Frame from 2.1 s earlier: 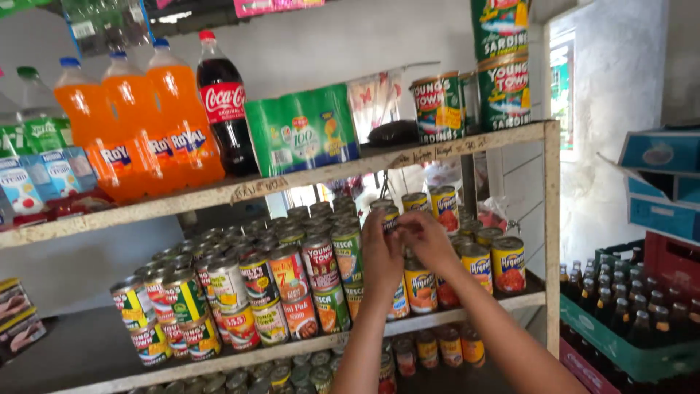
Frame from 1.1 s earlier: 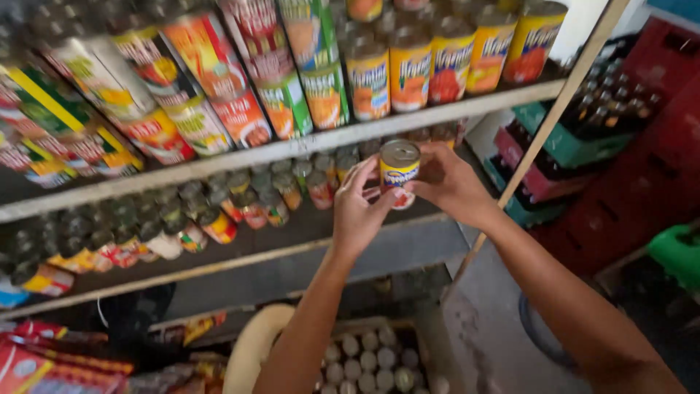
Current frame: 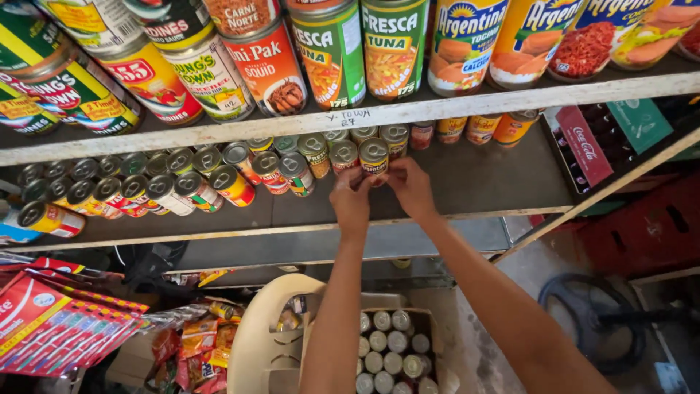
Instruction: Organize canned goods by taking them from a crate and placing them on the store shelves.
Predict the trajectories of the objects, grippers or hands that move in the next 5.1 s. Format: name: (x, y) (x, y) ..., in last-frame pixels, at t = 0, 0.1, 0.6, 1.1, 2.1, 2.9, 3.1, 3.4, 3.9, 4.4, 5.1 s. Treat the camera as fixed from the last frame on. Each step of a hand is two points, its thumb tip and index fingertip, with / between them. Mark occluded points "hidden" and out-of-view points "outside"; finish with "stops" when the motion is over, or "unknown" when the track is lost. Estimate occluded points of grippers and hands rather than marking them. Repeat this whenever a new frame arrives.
yellow Argentina tocino can: (465, 46) (465, 46) (465, 46) (465, 46) (544, 52) (352, 182) (340, 176) (334, 171) (325, 171) stops
yellow Argentina can with orange picture: (529, 39) (529, 39) (529, 39) (529, 39) (529, 39) (529, 39) (529, 39) (529, 39) (529, 39) (587, 21) outside
left hand: (374, 177)/(366, 167) (373, 177)/(364, 173) (458, 157)/(456, 129) (568, 59)/outside (583, 104)/outside (359, 192)/(337, 169) (346, 186)/(322, 166) (331, 183)/(316, 167) (427, 160)/(424, 135) (616, 11)/outside (675, 5)/outside
right hand: (385, 174)/(391, 165) (386, 177)/(392, 168) (466, 159)/(464, 136) (594, 38)/outside (588, 100)/outside (356, 190)/(362, 162) (346, 185)/(353, 159) (352, 182)/(352, 177) (426, 165)/(424, 139) (638, 32)/outside outside

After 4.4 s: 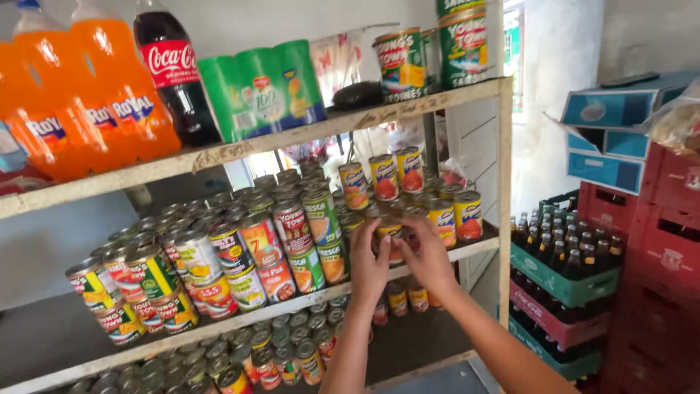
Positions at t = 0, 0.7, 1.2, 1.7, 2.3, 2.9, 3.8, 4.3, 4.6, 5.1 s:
yellow Argentina tocino can: (298, 352) (298, 352) (298, 352) (298, 352) (298, 352) (298, 352) (323, 353) stops
yellow Argentina can with orange picture: (390, 239) (384, 233) (365, 317) (329, 362) (271, 386) (281, 379) (302, 356) stops
yellow Argentina corned beef can: (417, 222) (417, 222) (417, 222) (417, 222) (417, 222) (417, 222) (417, 222) (417, 222) (417, 222) (405, 230)
left hand: (386, 236)/(377, 221) (390, 235)/(365, 215) (361, 323)/(345, 296) (327, 366)/(309, 345) (270, 392)/(247, 370) (273, 384)/(258, 369) (319, 366)/(312, 364) (385, 303)/(381, 294) (405, 243)/(399, 234) (411, 226)/(399, 216)
right hand: (398, 241)/(402, 219) (404, 239)/(405, 218) (372, 321)/(368, 298) (334, 362)/(331, 343) outside/(279, 380) (282, 384)/(287, 375) (328, 359)/(333, 350) (386, 305)/(381, 289) (409, 244)/(404, 230) (421, 223)/(418, 208)

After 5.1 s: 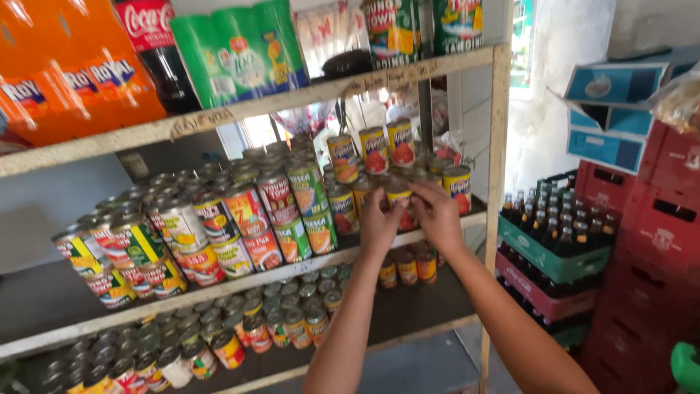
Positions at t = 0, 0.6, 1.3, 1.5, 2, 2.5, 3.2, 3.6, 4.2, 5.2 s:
yellow Argentina corned beef can: (400, 207) (380, 287) (338, 309) (335, 308) hidden hidden hidden hidden (337, 312) (337, 312)
yellow Argentina meat loaf can: (429, 188) (429, 188) (429, 188) (429, 188) (429, 188) (429, 188) (414, 205) (345, 294) (288, 329) (294, 336)
left hand: (407, 202)/(395, 193) (378, 290)/(361, 267) (334, 314)/(331, 302) (332, 313)/(331, 303) (358, 292)/(353, 278) (437, 205)/(433, 186) (414, 219)/(388, 200) (346, 307)/(326, 286) (293, 341)/(279, 324) (391, 244)/(388, 229)
right hand: (416, 200)/(413, 185) (391, 289)/(390, 264) (342, 320)/(345, 299) (342, 321)/(345, 306) (367, 302)/(369, 288) (438, 210)/(437, 193) (432, 223)/(437, 196) (355, 302)/(356, 282) (304, 341)/(299, 320) (399, 243)/(393, 230)

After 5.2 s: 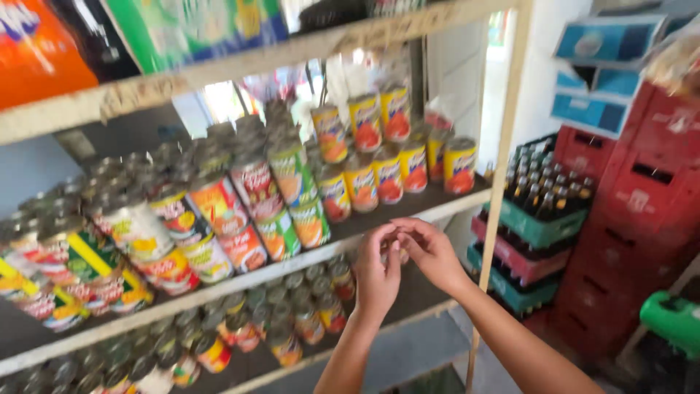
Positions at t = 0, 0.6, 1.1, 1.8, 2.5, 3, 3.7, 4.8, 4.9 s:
yellow Argentina corned beef can: (459, 165) (458, 168) (464, 177) (356, 316) (351, 287) (351, 295) stops
yellow Argentina corned beef can: (439, 151) (439, 151) (439, 151) (439, 151) (439, 151) (439, 151) (447, 169) (433, 262) (419, 283)
left hand: (396, 244)/(391, 226) (464, 179)/(441, 154) (477, 189)/(441, 160) (367, 326)/(341, 304) (356, 295)/(340, 275) (365, 288)/(352, 273) (457, 199)/(445, 178) (436, 275)/(414, 247) (420, 292)/(401, 267)
right hand: (402, 239)/(395, 223) (467, 181)/(484, 151) (484, 192)/(490, 159) (366, 326)/(361, 296) (364, 300)/(359, 274) (370, 292)/(367, 277) (455, 180)/(452, 169) (440, 269)/(441, 240) (424, 290)/(427, 264)

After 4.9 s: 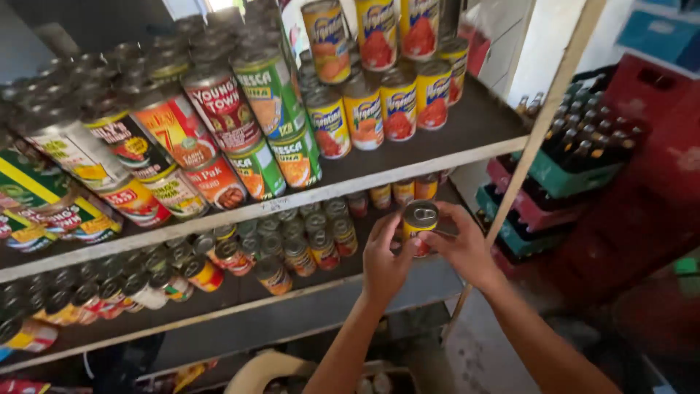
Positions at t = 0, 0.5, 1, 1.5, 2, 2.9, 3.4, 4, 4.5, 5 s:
yellow Argentina corned beef can: (420, 227) (372, 225) (357, 216) (366, 208) stops
yellow Argentina corned beef can: (420, 26) (420, 26) (420, 26) (420, 26) (420, 26) (453, 176) (385, 225) (371, 218) hidden hidden
left hand: (419, 237)/(402, 209) (373, 244)/(357, 215) (371, 244)/(353, 217) (435, 222)/(424, 200) (456, 80)/(442, 39) (457, 191)/(434, 161) (386, 234)/(372, 218) (373, 227)/(371, 217) (442, 134)/(441, 117) (395, 54)/(368, 20)
right hand: (425, 235)/(432, 207) (376, 235)/(382, 211) (367, 226)/(371, 218) (435, 220)/(430, 205) (471, 76)/(466, 55) (470, 185)/(469, 149) (392, 235)/(394, 211) (385, 230)/(388, 207) (442, 139)/(439, 127) (396, 45)/(406, 11)

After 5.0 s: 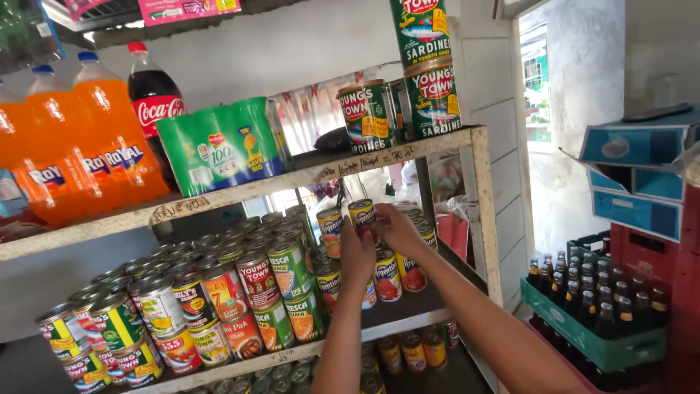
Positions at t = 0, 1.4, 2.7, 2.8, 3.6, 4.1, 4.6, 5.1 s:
yellow Argentina corned beef can: (363, 220) outside hidden hidden hidden (347, 392) hidden hidden
yellow Argentina meat loaf can: (331, 232) (331, 232) (341, 230) (339, 220) (406, 301) (388, 380) (372, 380) hidden
left hand: (369, 232)/(352, 213) outside/(332, 387) (352, 234)/(342, 215) (344, 230)/(320, 216) (409, 305)/(395, 275) (393, 393)/(378, 366) (375, 389)/(369, 366) (412, 278)/(408, 266)
right hand: (375, 224)/(380, 205) outside/(354, 382) (369, 237)/(369, 224) (362, 234)/(362, 218) (424, 314)/(416, 277) outside/(391, 368) outside/(382, 380) (434, 283)/(427, 273)

